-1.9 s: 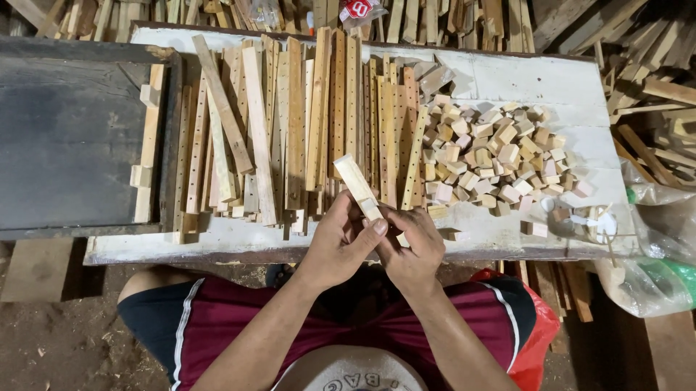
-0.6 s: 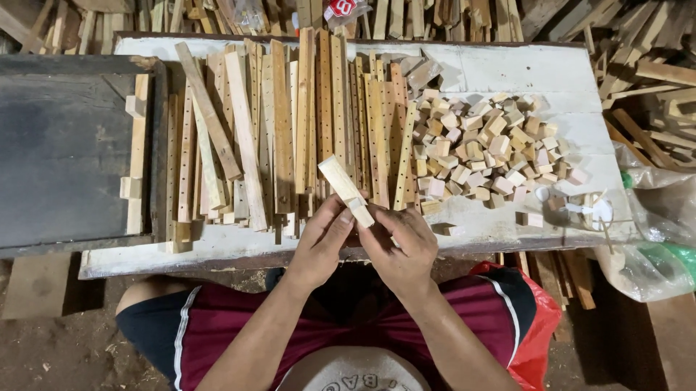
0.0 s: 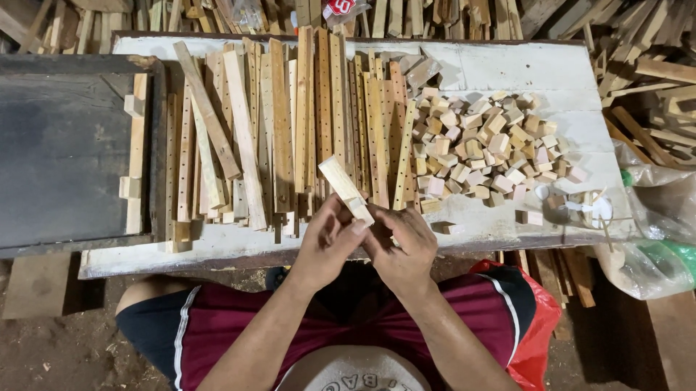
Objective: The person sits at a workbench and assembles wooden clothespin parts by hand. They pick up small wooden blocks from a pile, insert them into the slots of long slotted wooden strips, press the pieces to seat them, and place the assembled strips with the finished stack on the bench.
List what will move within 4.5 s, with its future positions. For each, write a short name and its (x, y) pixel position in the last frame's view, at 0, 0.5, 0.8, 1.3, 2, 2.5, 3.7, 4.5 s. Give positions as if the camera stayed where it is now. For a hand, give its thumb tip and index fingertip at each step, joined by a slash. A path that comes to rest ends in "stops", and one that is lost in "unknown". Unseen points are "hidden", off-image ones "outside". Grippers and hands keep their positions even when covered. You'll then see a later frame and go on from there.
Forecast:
pale wooden strip: (371, 222) (369, 223) (377, 244) (376, 247) (360, 214) (389, 221) (391, 217) (408, 239)
small tan wooden block: (361, 212) (357, 207) (360, 206) (364, 212) (331, 176) hidden (412, 261) (445, 287)
small pale wooden block: (444, 225) (444, 225) (444, 225) (444, 225) hidden hidden hidden (469, 213)
left hand: (363, 225)/(364, 193) (358, 217)/(360, 194) (368, 211)/(368, 195) (373, 215)/(374, 201) (342, 177)/(338, 168) (356, 240)/(319, 253) (401, 199)/(386, 204) (396, 212)/(390, 190)
right hand: (363, 219)/(373, 214) (359, 217)/(368, 207) (363, 221)/(372, 204) (369, 228)/(367, 217) (394, 236)/(391, 237) (426, 234)/(418, 237) (409, 238)/(429, 247) (464, 226)/(479, 215)

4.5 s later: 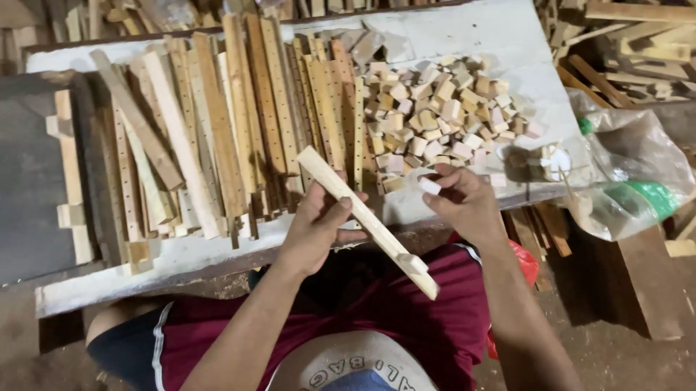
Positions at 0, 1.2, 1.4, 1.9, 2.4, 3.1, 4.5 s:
pale wooden strip: (368, 223) (368, 226) (360, 222) (351, 224) (364, 244) (347, 229) (362, 240)
small tan wooden block: (410, 264) hidden hidden hidden (403, 295) hidden (389, 289)
small pale wooden block: (430, 186) (344, 208) (341, 209) (335, 212) (342, 207) (333, 212) (344, 204)
left hand: (349, 197)/(343, 175) (346, 218)/(339, 187) (345, 220)/(340, 190) (346, 221)/(341, 194) (305, 192)/(346, 185) (345, 224)/(344, 193) (311, 188)/(352, 183)
right hand: (424, 200)/(439, 186) (357, 216)/(356, 206) (357, 217)/(358, 211) (348, 214)/(349, 216) (345, 222)/(356, 212) (344, 218)/(349, 218) (351, 219)/(358, 204)

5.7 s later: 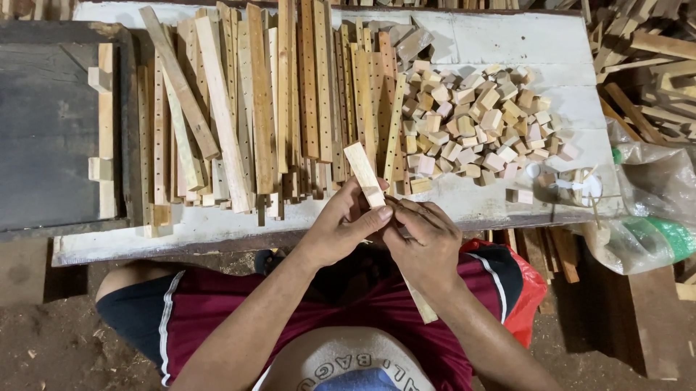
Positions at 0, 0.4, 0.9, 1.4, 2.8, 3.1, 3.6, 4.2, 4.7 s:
pale wooden strip: (390, 232) (393, 242) (393, 236) (392, 237) (382, 238) (379, 236) (309, 192) (58, 147) (98, 130)
small tan wooden block: hidden (412, 294) hidden hidden (391, 294) (386, 290) (304, 243) (55, 195) (92, 164)
small pale wooden block: (375, 199) (377, 199) (378, 198) (377, 198) (379, 186) (376, 187) (308, 135) (38, 81) (87, 76)
left hand: (389, 211)/(388, 184) (355, 172)/(390, 184) (388, 203)/(389, 185) (387, 204)/(387, 188) (375, 161)/(396, 177) (379, 191)/(381, 184) (325, 212)/(306, 193) (68, 147)/(54, 142) (110, 124)/(90, 123)
right hand: (388, 200)/(383, 206) (377, 210)/(389, 210) (388, 199)/(388, 208) (387, 195)/(385, 206) (381, 211)/(386, 210) (378, 212)/(382, 212) (309, 171)/(320, 169) (133, 186)/(153, 178) (113, 183)/(134, 180)

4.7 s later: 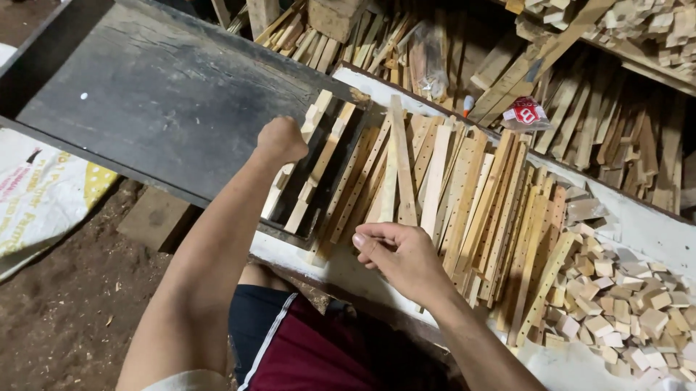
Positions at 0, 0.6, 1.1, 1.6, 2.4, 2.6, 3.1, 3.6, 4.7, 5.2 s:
pale wooden strip: (296, 155) (304, 163) (312, 166) (312, 166) (312, 166) (312, 166) (312, 166) (312, 166) hidden hidden
small tan wooden block: (280, 179) (288, 189) (291, 192) (293, 196) (293, 196) (293, 196) (293, 196) (293, 196) hidden hidden
small pale wooden block: (312, 115) (321, 123) (325, 127) (325, 127) (325, 127) (325, 127) (325, 127) (325, 127) hidden hidden
wooden strip with holes: (486, 201) (486, 201) (486, 201) (486, 201) (466, 217) (509, 242) (518, 272) (531, 274) (543, 304) (543, 304)
small yellowish wooden block: (558, 346) (558, 346) (558, 346) (558, 346) (558, 346) (558, 346) (558, 346) (589, 339) (594, 384) outside
left hand: (306, 155)/(291, 146) (304, 163)/(302, 157) (354, 160)/(354, 157) (464, 269)/(462, 253) (471, 290)/(444, 252) (507, 323)/(492, 294) (505, 337)/(488, 316) (531, 331)/(518, 303) outside/(625, 388) outside
right hand: (359, 239)/(359, 236) (359, 239)/(359, 236) (387, 227)/(390, 217) (507, 304)/(500, 301) (490, 315)/(478, 302) (507, 341)/(496, 330) (541, 368)/(533, 356) (596, 335)/(595, 342) outside outside

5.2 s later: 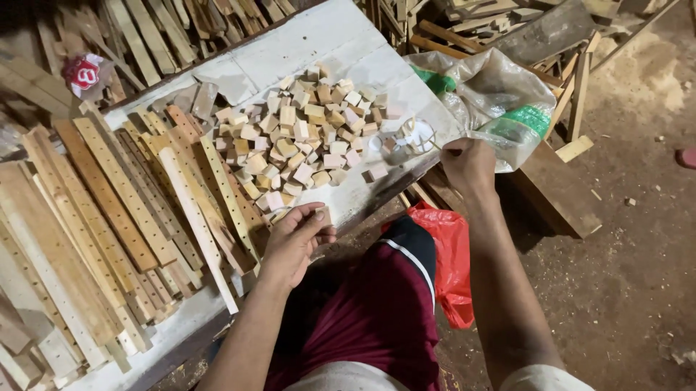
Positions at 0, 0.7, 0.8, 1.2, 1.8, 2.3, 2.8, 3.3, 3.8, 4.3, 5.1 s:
small yellowish wooden block: (322, 216) (328, 216) (326, 218) (325, 218) (329, 220) (330, 219) (328, 218) (324, 219) (322, 206) (307, 211) (309, 214)
small pink wooden block: (377, 172) (377, 172) (378, 181) (356, 188) stops
thin glue applicator stick: (436, 144) (435, 153) (435, 153) (433, 149) (437, 159) (436, 161) (394, 158) (393, 162) (370, 184) (324, 211) (330, 212)
left hand: (320, 216)/(321, 207) (328, 215)/(329, 207) (325, 216)/(326, 208) (325, 216)/(324, 207) (328, 219)/(329, 209) (329, 219)/(330, 211) (326, 217)/(326, 210) (320, 218)/(323, 210) (310, 208)/(319, 194) (286, 214)/(300, 197) (287, 213)/(302, 197)
right hand: (443, 150)/(441, 148) (371, 185)/(386, 168) (370, 190)/(371, 181) (429, 158)/(449, 144) (442, 174)/(445, 167) (444, 183)/(447, 173) (390, 173)/(393, 164) (395, 161)/(388, 166) (375, 180)/(373, 191) (345, 218)/(344, 214) (349, 221)/(348, 214)

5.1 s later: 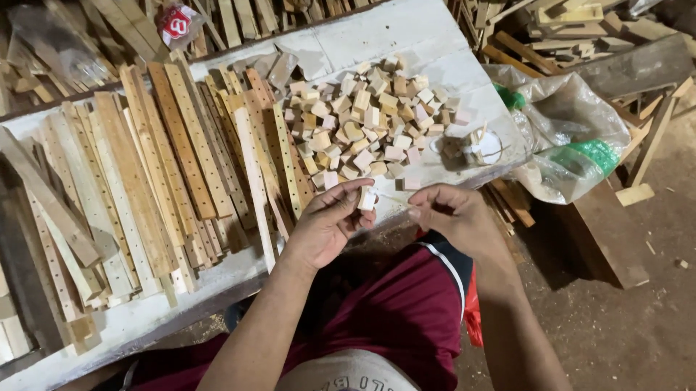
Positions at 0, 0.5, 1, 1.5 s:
thin glue applicator stick: (396, 200) (401, 203) (423, 190) (417, 187)
left hand: (354, 192)/(369, 180) (361, 196)/(377, 184) (371, 218)/(369, 205) (352, 206)/(346, 192)
right hand: (410, 213)/(409, 206) (415, 216)/(412, 208) (432, 201)/(429, 197) (425, 204)/(421, 197)

